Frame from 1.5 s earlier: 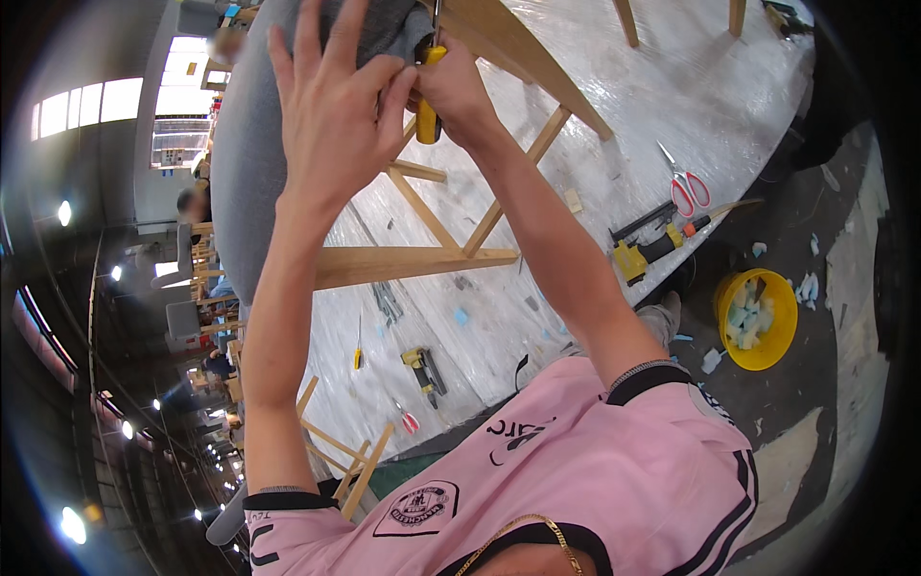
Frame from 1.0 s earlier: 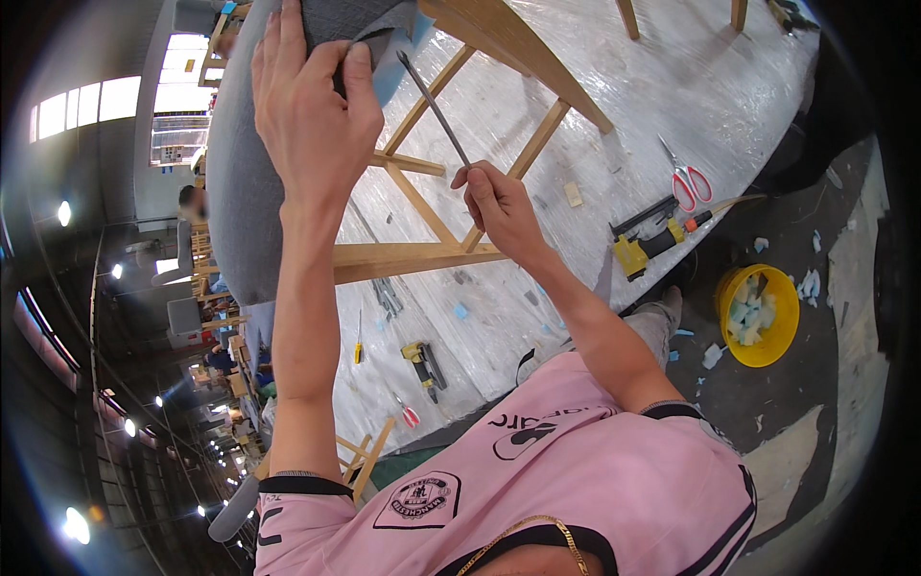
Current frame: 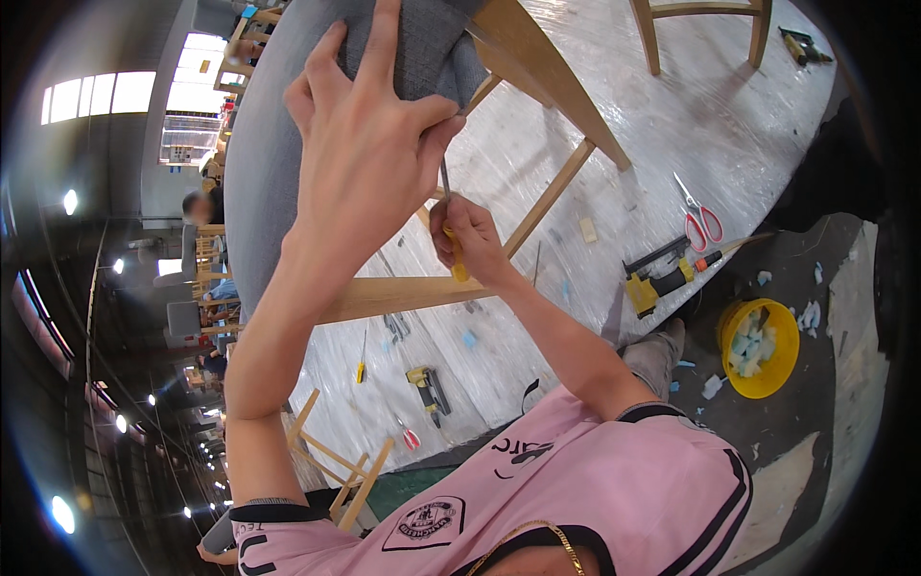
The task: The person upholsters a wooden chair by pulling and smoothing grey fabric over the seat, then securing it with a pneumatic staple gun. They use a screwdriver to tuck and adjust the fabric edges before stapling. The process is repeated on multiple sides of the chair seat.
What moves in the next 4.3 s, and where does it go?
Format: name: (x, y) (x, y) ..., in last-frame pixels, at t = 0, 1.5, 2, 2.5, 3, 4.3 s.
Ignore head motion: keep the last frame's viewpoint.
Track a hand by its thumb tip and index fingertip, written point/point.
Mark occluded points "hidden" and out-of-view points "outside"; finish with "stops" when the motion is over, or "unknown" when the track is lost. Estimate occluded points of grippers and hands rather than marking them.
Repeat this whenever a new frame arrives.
long screwdriver with yellow and black handle: (448, 202) (489, 160) (457, 165) (436, 179) (692, 111) (493, 214)
grey seat fabric: (281, 151) (333, 176) (328, 179) (327, 183) (333, 182) (354, 159)
left hand: (448, 127)/(439, 115) (416, 97)/outside (417, 96)/outside (412, 92)/outside (409, 92)/outside (418, 76)/outside
right hand: (454, 199)/(433, 231) (482, 160)/(488, 203) (459, 155)/(451, 209) (448, 159)/(425, 215) (714, 83)/(673, 134) (501, 216)/(475, 250)

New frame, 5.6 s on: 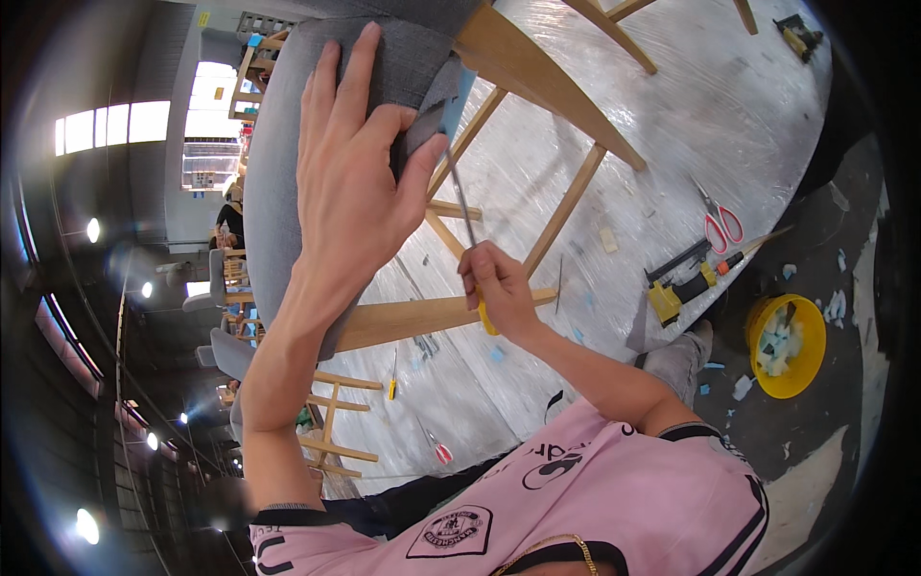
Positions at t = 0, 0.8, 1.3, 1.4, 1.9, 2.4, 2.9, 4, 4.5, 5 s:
long screwdriver with yellow and black handle: (472, 242) (411, 244) (400, 255) (405, 252) (399, 253) (409, 250) (432, 241) outside (718, 251) (624, 125)
grey seat fabric: (291, 187) (344, 205) (356, 201) (356, 201) (353, 201) (354, 203) (338, 141) (343, 186) (291, 122) (267, 99)
left hand: (436, 138)/(410, 130) (396, 133)/(322, 32) (392, 131)/(323, 35) (392, 131)/(322, 35) (388, 134)/(320, 38) (395, 126)/(326, 26) (393, 137)/(317, 37) (311, 87)/(308, 55) (412, 126)/(338, 98) (231, 127)/(222, 131)
right hand: (475, 252)/(465, 276) (425, 191)/(402, 222) (418, 208)/(389, 244) (423, 197)/(393, 234) (407, 227)/(383, 260) (430, 190)/(402, 223) (430, 242)/(417, 268) unknown

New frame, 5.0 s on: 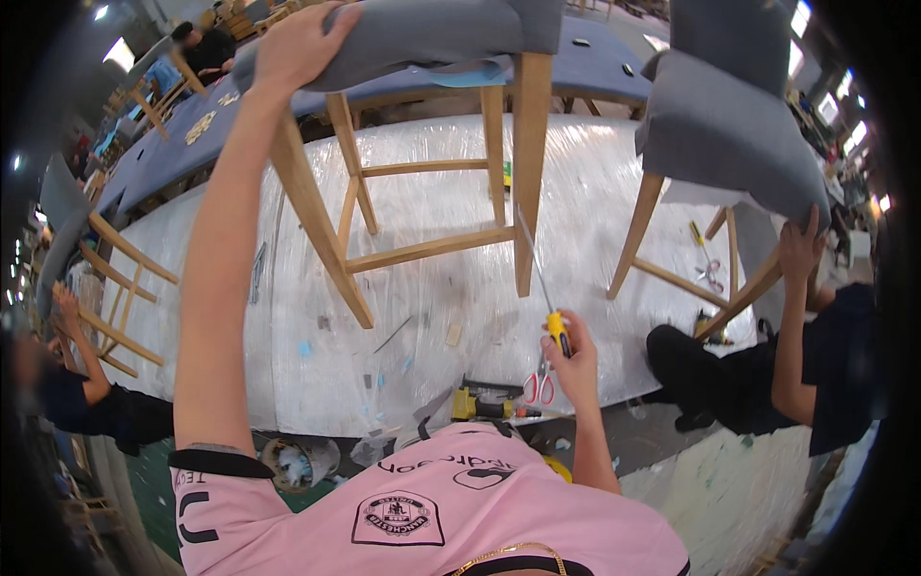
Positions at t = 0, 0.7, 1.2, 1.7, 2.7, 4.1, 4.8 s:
long screwdriver with yellow and black handle: (548, 300) (510, 115) (513, 128) (509, 81) (502, 145) (524, 79) (522, 99)
grey seat fabric: (396, 32) (381, 42) (380, 45) (378, 53) stops
left hand: (355, 15)/(338, 1) outside/(351, 7) outside/(348, 9) outside/(343, 12) outside/(343, 12) (361, 4)/(337, 16) (366, 19)/(338, 25)
right hand: (544, 340)/(563, 304) (525, 134)/(527, 114) (525, 162)/(535, 136) (535, 95)/(535, 63) (514, 178)/(523, 150) (551, 98)/(547, 74) (553, 122)/(539, 90)

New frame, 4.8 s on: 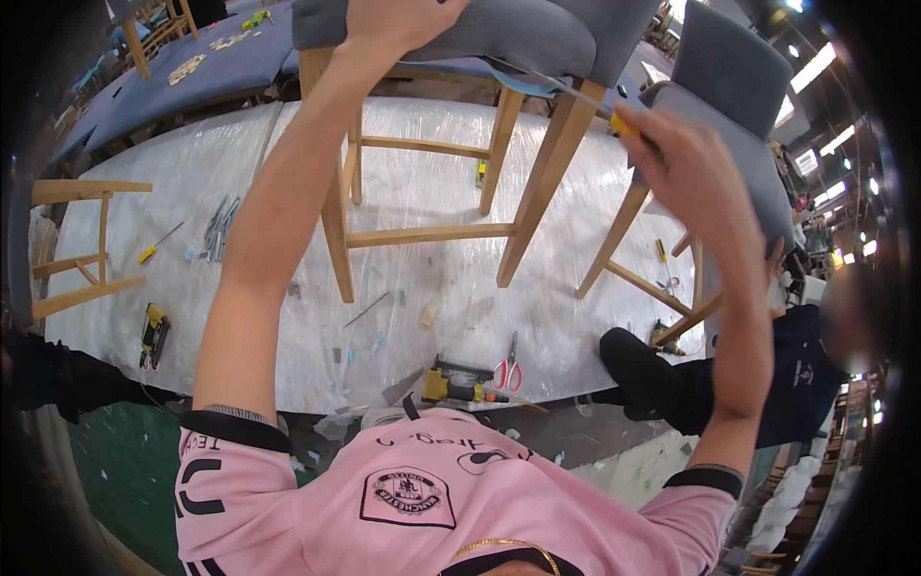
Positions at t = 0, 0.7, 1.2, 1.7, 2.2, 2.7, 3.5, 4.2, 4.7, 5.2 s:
long screwdriver with yellow and black handle: (604, 112) (601, 106) (584, 135) (593, 136) (589, 161) (584, 148) (575, 158) (600, 91) (614, 67) (630, 124)
grey seat fabric: (468, 29) (490, 29) (490, 30) (496, 28) (501, 30) (501, 32) (505, 34) (497, 31) (492, 47) (502, 39)
left hand: outside (475, 53)/outside (483, 45)/outside (485, 47)/outside (483, 49)/outside (484, 55)/outside (485, 52)/outside (480, 46)/outside (480, 63)/(504, 2) (477, 68)/(503, 5)
right hand: (627, 140)/(619, 110) (628, 139)/(620, 105) (606, 179)/(607, 146) (613, 175)/(613, 145) (613, 199)/(614, 168) (604, 190)/(606, 161) (592, 195)/(596, 169) (631, 124)/(626, 102) (656, 70)/(653, 55) (669, 148)/(660, 121)

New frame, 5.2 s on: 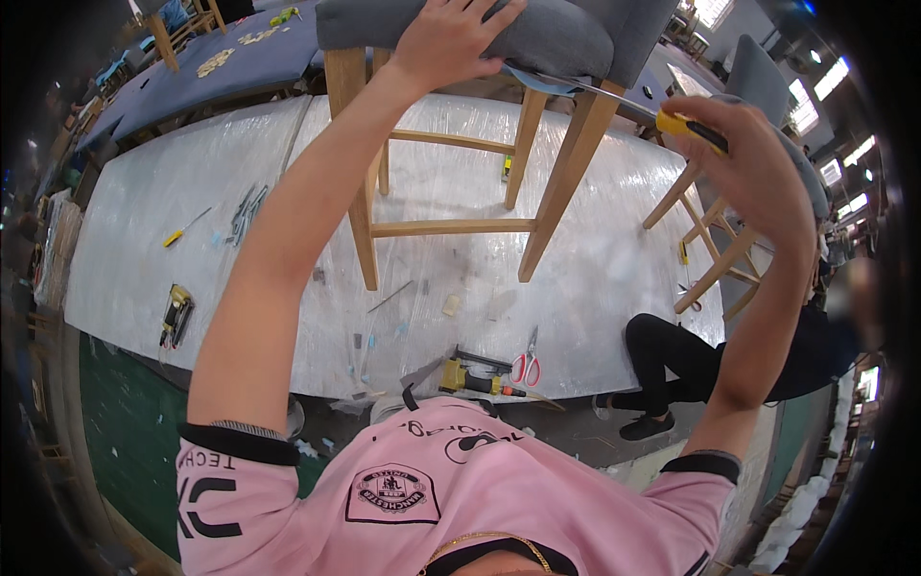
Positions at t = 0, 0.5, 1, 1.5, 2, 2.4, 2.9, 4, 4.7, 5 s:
long screwdriver with yellow and black handle: (643, 109) (634, 106) (642, 119) (598, 81) (587, 74) (579, 82) (574, 99) (619, 58) (639, 51) (618, 28)
grey seat fabric: (521, 32) (511, 35) (480, 27) (478, 17) outside outside outside (477, 11) (469, 18) (462, 23)
left hand: (499, 60)/outside (502, 50)/outside (522, 24)/outside outside outside outside outside outside outside outside
right hand: (681, 132)/(672, 107) (664, 132)/(654, 107) (665, 148)/(659, 125) (617, 107)/(615, 92) (605, 92)/(605, 81) (594, 103)/(595, 92) (587, 124)/(589, 111) (637, 92)/(634, 77) (678, 69)/(648, 35) (660, 33)/(631, 11)

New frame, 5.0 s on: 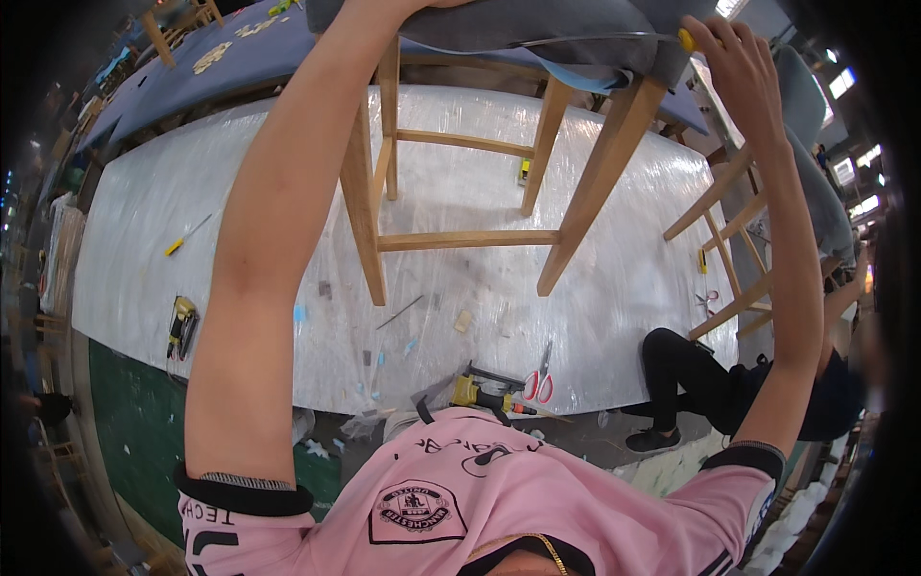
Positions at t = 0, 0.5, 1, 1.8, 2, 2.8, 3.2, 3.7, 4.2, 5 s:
long screwdriver with yellow and black handle: (668, 37) (606, 300) (533, 422) (607, 353) (592, 359) (540, 372) (546, 340) (542, 349) (533, 355) (601, 216)
grey seat fabric: (482, 23) (510, 36) (511, 118) (486, 169) (481, 163) (472, 170) (475, 163) (467, 166) (462, 141) (592, 54)
left hand: outside (533, 13)/outside (493, 188)/(507, 161) (496, 237)/(494, 221) (501, 233)/(504, 230) (496, 221)/(506, 210) (509, 215)/(509, 202) (502, 339)/(522, 324) (501, 235)/(551, 227) (579, 63)/outside
right hand: (715, 49)/(686, 20) (612, 329)/(617, 309) (546, 413)/(538, 415) (608, 383)/(615, 368) (601, 386)/(607, 374) (559, 362)/(574, 343) (539, 327)/(545, 321) (530, 338)/(532, 347) (521, 349)/(527, 352) (614, 225)/(608, 211)

